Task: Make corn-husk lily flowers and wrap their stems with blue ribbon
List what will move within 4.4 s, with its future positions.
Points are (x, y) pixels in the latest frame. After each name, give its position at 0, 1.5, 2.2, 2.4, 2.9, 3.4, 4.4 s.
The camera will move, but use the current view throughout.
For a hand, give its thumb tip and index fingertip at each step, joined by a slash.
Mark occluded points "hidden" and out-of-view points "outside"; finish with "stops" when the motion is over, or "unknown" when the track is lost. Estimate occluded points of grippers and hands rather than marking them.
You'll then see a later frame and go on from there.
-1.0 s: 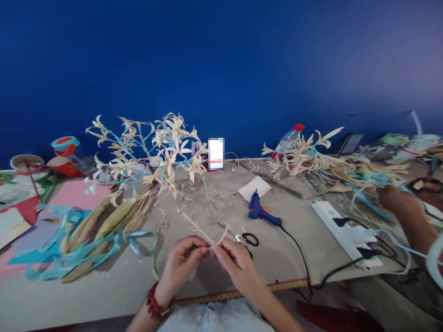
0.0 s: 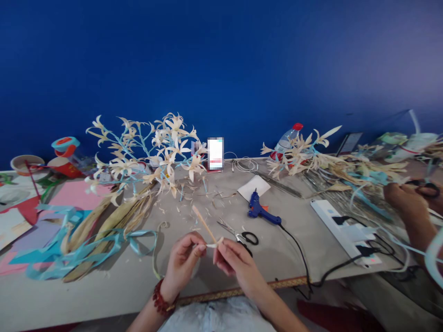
wooden stick: (215, 241) (212, 247) (208, 253) (209, 251) (211, 253) (210, 245) (225, 247)
thin corn-husk strip: (215, 245) (211, 252) (211, 254) (210, 257) (211, 258) (216, 248) (216, 257)
left hand: (203, 244)/(204, 252) (204, 251)/(205, 258) (206, 256)/(209, 259) (202, 255)/(204, 259) (203, 257)/(203, 261) (211, 255)/(209, 258) (204, 259)/(202, 262)
right hand: (218, 245)/(217, 264) (216, 250)/(222, 270) (213, 255)/(218, 275) (215, 255)/(222, 275) (217, 256)/(222, 277) (215, 249)/(218, 270) (232, 252)/(244, 277)

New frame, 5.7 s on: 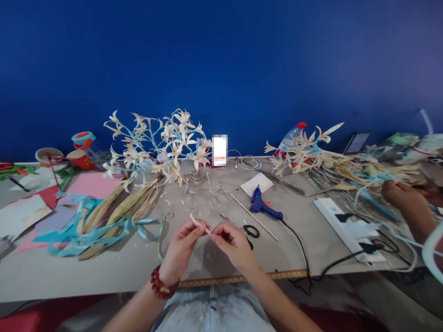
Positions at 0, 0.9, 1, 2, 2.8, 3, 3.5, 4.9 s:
black-handled scissors: (240, 229) (243, 227) (239, 227) (213, 222) (214, 224) (215, 224) (218, 233) (218, 227)
thin corn-husk strip: (201, 226) (187, 216) (190, 210) (198, 206) stops
left hand: (205, 227)/(205, 226) (193, 216)/(193, 218) (195, 209)/(195, 212) (197, 203)/(197, 205) stops
right hand: (210, 234)/(213, 240) (248, 235)/(248, 233) (240, 234)/(240, 234) (216, 232)/(216, 231) (212, 233)/(220, 233) (214, 231)/(221, 233) (222, 245)/(226, 241) (221, 238)/(222, 235)

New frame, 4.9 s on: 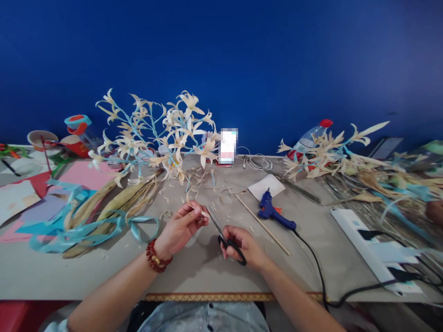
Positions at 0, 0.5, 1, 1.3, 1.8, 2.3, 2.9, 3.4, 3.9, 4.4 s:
left hand: (200, 210)/(199, 213) (201, 209)/(200, 210) (203, 210)/(202, 212) (203, 210)/(202, 212) (208, 215)/(206, 218) (208, 215)/(208, 217) (207, 215)/(205, 217) stops
right hand: (227, 252)/(226, 245) (223, 247)/(223, 243) (223, 246)/(224, 242) (220, 248)/(225, 243) (228, 244)/(232, 240) (219, 247)/(229, 243) (213, 247)/(226, 246) (214, 246)/(227, 246) (217, 244)/(229, 244) (213, 247)/(227, 245)

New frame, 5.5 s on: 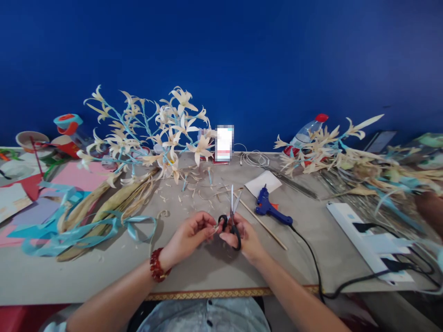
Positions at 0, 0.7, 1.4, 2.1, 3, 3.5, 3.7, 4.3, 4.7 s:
black-handled scissors: (231, 219) (241, 218) (219, 235) stops
thin corn-husk strip: (216, 229) (220, 228) (202, 214) (202, 215) (200, 214) (200, 214) (200, 214) (202, 215) (204, 221)
left hand: (215, 228)/(216, 226) (220, 233)/(220, 230) (203, 213)/(201, 215) (203, 216)/(202, 217) (204, 216)/(201, 216) (203, 216)/(201, 218) (204, 217)/(201, 218) (205, 216)/(205, 220) (206, 221)/(205, 227)
right hand: (220, 235)/(223, 225) (224, 229)/(231, 223) (220, 247)/(224, 241) (219, 247)/(226, 243) (216, 249)/(229, 243) (215, 251)/(230, 243) (215, 254)/(231, 243) (217, 250)/(229, 241) (217, 255)/(229, 244)

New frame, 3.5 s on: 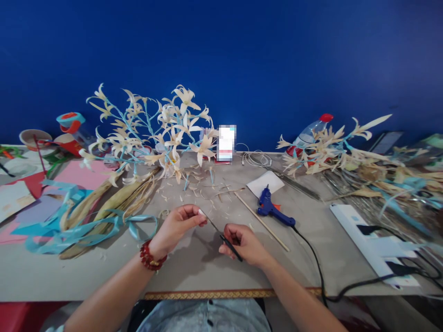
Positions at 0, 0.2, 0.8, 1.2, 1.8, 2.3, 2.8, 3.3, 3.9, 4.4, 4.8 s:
black-handled scissors: (221, 235) (222, 235) (222, 235) (222, 237) (221, 235) (235, 221) (238, 229) stops
thin corn-husk strip: (202, 214) (202, 214) (204, 216) (206, 221) (206, 222) (206, 220) (209, 220) (209, 219) (209, 219) (210, 219) (212, 223)
left hand: (205, 217)/(203, 218) (206, 217)/(203, 218) (206, 216)/(207, 220) (208, 222)/(207, 227) (208, 221)/(206, 228) (206, 217)/(208, 225) (208, 218)/(208, 223) (206, 216)/(206, 217) (205, 219)/(208, 220) (200, 214)/(203, 215) (202, 218)/(204, 223)
right hand: (216, 252)/(231, 244) (216, 254)/(233, 243) (218, 251)/(231, 242) (218, 256)/(231, 245) (217, 252)/(232, 245) (230, 227)/(240, 228) (245, 238)/(250, 235) (214, 227)/(206, 218) (213, 220)/(212, 222) (221, 222)/(220, 226) (220, 225)/(219, 229)

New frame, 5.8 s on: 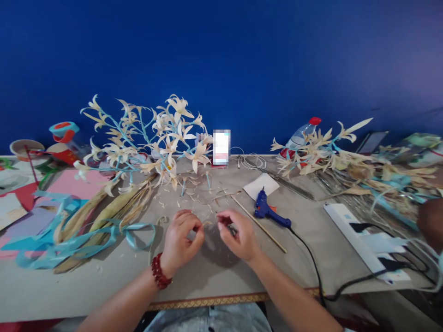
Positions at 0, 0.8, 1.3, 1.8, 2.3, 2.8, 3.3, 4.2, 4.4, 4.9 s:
left hand: (200, 228)/(202, 235) (204, 230)/(207, 228) (207, 228)/(210, 234) (207, 229)/(211, 230) (205, 229)/(207, 229) (205, 227)/(207, 230) (205, 227)/(208, 230) (205, 228)/(205, 235) stops
right hand: (221, 223)/(218, 217) (213, 227)/(212, 231) (213, 229)/(213, 233) (215, 228)/(216, 234) (216, 228)/(217, 233) (214, 229)/(215, 235) (214, 227)/(214, 230) (210, 230)/(209, 230) (216, 224)/(215, 226) (212, 227)/(212, 230)

